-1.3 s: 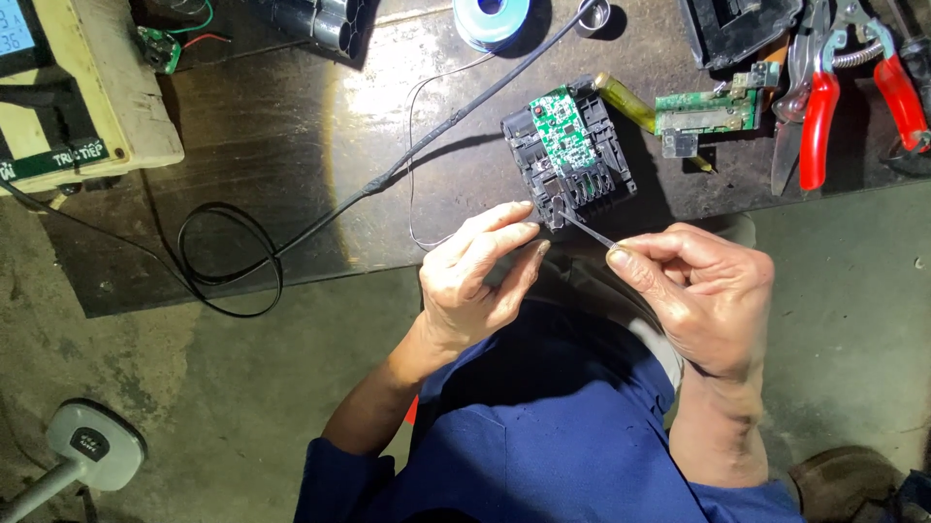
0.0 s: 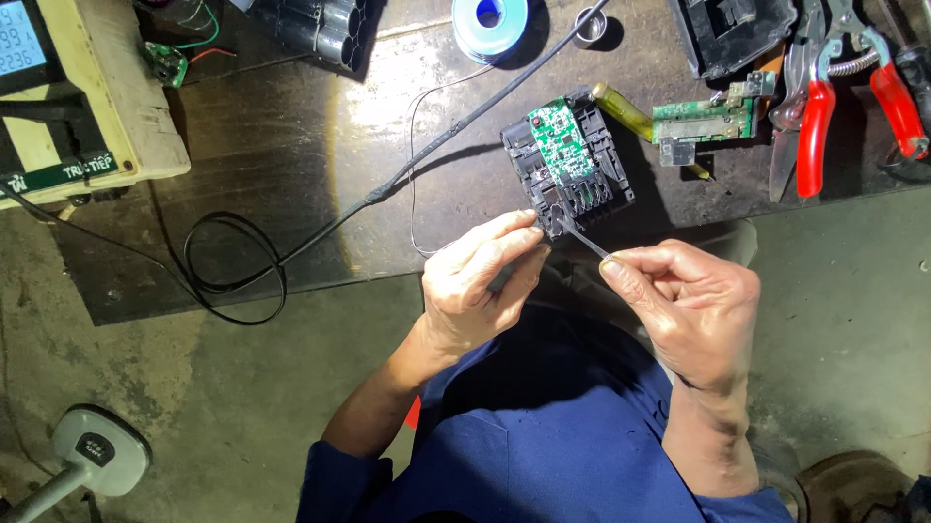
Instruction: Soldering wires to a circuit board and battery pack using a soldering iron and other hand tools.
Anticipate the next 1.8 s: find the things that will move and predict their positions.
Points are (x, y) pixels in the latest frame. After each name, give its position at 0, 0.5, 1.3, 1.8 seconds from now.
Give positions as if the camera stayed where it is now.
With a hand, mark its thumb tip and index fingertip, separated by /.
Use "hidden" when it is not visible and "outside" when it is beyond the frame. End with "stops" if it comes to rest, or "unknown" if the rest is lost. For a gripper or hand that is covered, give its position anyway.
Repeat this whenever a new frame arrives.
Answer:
metal tweezers: (605, 256) (606, 257) (622, 278) (666, 312)
left hand: (542, 249)/(535, 234) (550, 247)/(550, 228) (550, 244)/(554, 228) (552, 233)/(555, 229)
right hand: (607, 262)/(609, 259) (606, 261)/(609, 260) (621, 283)/(624, 270) (691, 320)/(698, 313)

